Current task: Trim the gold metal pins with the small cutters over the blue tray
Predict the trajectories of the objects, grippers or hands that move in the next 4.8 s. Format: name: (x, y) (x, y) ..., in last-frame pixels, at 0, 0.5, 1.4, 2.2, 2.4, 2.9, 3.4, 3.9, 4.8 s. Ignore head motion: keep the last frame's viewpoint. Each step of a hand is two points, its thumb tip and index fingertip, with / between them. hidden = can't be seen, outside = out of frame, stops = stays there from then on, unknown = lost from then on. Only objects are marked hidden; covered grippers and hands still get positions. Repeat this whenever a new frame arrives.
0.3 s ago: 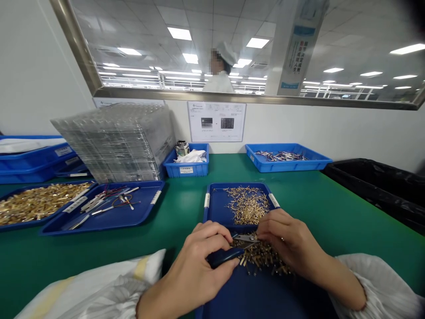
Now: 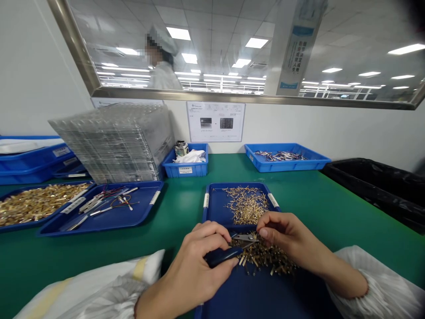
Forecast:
gold metal pin: (258, 235) (259, 229) (257, 225) hidden hidden hidden hidden hidden hidden
gold metal pin: hidden hidden hidden (254, 236) (254, 237) (251, 240) (255, 236) (254, 247) hidden
left hand: (231, 256)/(229, 259) (231, 258)/(229, 261) (234, 263)/(230, 267) (229, 253)/(227, 257) (232, 257)/(229, 260) (233, 258)/(231, 261) (234, 256)/(237, 259) (235, 264)/(232, 270) (230, 253)/(229, 258)
right hand: (258, 230)/(261, 239) (259, 227)/(257, 235) (261, 224)/(262, 233) (260, 240)/(259, 244) (257, 235)/(254, 240) (257, 236)/(254, 245) (262, 236)/(263, 245) (262, 248)/(259, 254) (272, 230)/(269, 240)

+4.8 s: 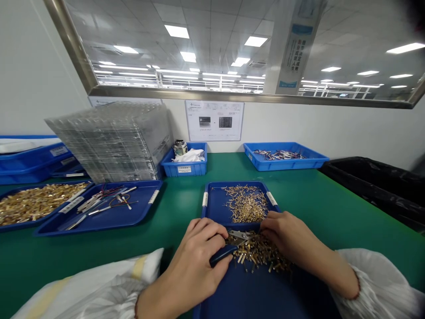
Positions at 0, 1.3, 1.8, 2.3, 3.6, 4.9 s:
small blue-handled cutters: (230, 244) (234, 244) (234, 252) (231, 244) (231, 246) (233, 247)
gold metal pin: hidden (255, 235) (253, 247) (256, 209) hidden hidden
left hand: (228, 252)/(228, 256) (233, 256)/(235, 258) (235, 264)/(230, 271) (230, 252)/(228, 256) (230, 256)/(229, 260) (233, 258)/(232, 263)
right hand: (270, 228)/(268, 238) (261, 235)/(263, 242) (263, 250)/(258, 255) (264, 222)/(256, 222) (257, 234)/(257, 244) (262, 240)/(260, 246)

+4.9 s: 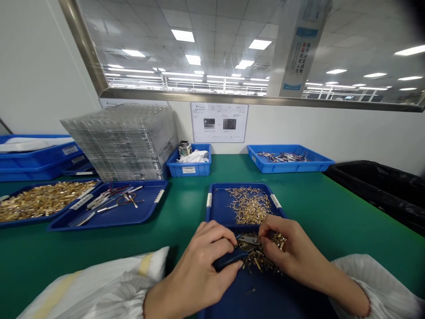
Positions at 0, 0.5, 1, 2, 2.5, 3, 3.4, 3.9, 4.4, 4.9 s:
gold metal pin: hidden hidden hidden (254, 239) (253, 239) (260, 235) (258, 248) (260, 235) hidden hidden
right hand: (267, 241)/(266, 247) (262, 248)/(263, 256) (269, 227)/(266, 235) (261, 241)/(259, 247) (263, 240)/(256, 246) (264, 234)/(267, 244) (268, 249)/(264, 255) (268, 232)/(263, 235) (268, 235)/(267, 245) (261, 237)/(260, 247)

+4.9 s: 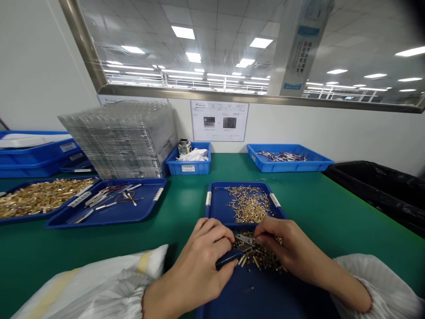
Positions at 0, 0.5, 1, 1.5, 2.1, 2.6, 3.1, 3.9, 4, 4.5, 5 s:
small blue-handled cutters: (236, 246) (236, 246) (236, 245) (238, 244) (238, 253) (233, 239) (232, 238) (235, 244) (235, 244) (236, 242) (238, 251)
gold metal pin: (255, 238) (252, 237) (253, 238) (258, 237) (254, 249) (262, 203) hidden hidden hidden hidden hidden
gold metal pin: hidden hidden hidden hidden hidden hidden hidden (252, 237) (252, 236) (256, 235) (255, 246)
left hand: (237, 258)/(232, 261) (235, 254)/(232, 260) (236, 253)/(234, 259) (238, 254)/(240, 258) (239, 261)/(232, 267) (227, 244)/(229, 250) (226, 245)/(227, 252) (233, 254)/(235, 258) (233, 253)/(235, 258) (235, 252)/(239, 256) (236, 262)/(236, 268)
right hand: (260, 236)/(259, 246) (258, 237)/(256, 246) (263, 240)/(257, 245) (267, 238)/(266, 248) (267, 251)/(264, 254) (268, 222)/(259, 219) (248, 283)/(248, 283) (259, 233)/(255, 244) (259, 234)/(253, 242) (264, 236)/(265, 245) (265, 247)/(261, 252)

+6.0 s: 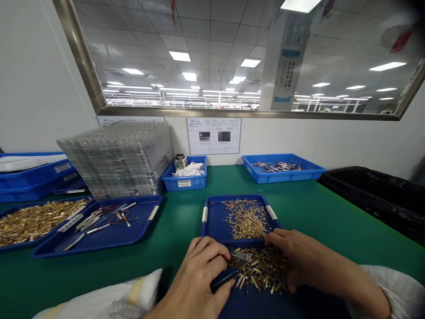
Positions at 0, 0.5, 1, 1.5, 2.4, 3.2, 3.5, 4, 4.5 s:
gold metal pin: hidden (255, 251) (253, 252) (246, 247) (255, 255) (253, 264) (255, 256) (264, 246) (262, 249)
left hand: (229, 275)/(231, 279) (228, 270)/(227, 277) (229, 277)/(229, 283) (232, 277)/(235, 283) (235, 275)/(238, 279) (236, 282)/(235, 293) (232, 278)/(231, 283) (235, 283)/(232, 286) (234, 283)/(232, 286)
right hand: (290, 283)/(268, 253) (262, 248)/(262, 263) (257, 248)/(257, 259) (261, 256)/(242, 252) (264, 257)/(265, 267) (261, 264)/(259, 271) (259, 251)/(261, 262) (264, 247)/(267, 255) (260, 250)/(267, 260)

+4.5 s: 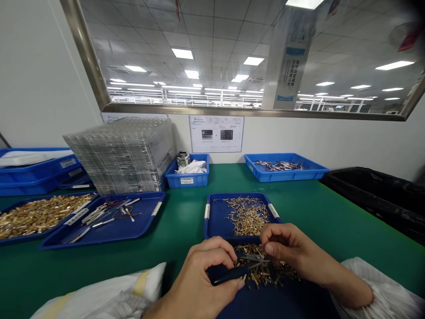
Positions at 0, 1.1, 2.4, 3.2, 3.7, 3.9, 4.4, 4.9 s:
small blue-handled cutters: (241, 265) (234, 256) (244, 251) (240, 244) (243, 245) (244, 251) (244, 252) (237, 242)
gold metal pin: (264, 245) (258, 218) hidden hidden hidden hidden hidden hidden
left hand: (237, 278)/(235, 280) (232, 264)/(232, 270) (242, 262)/(238, 263) (239, 254)/(238, 256) (244, 253)/(241, 257) (244, 259)/(243, 262) (245, 261)/(244, 263) (237, 249)/(236, 253)
right hand: (263, 246)/(269, 256) (264, 230)/(260, 236) (264, 237)/(266, 246) (261, 238)/(259, 244) (265, 234)/(267, 242) (269, 246)/(268, 251) (264, 241)/(265, 250) (264, 255)/(267, 266)

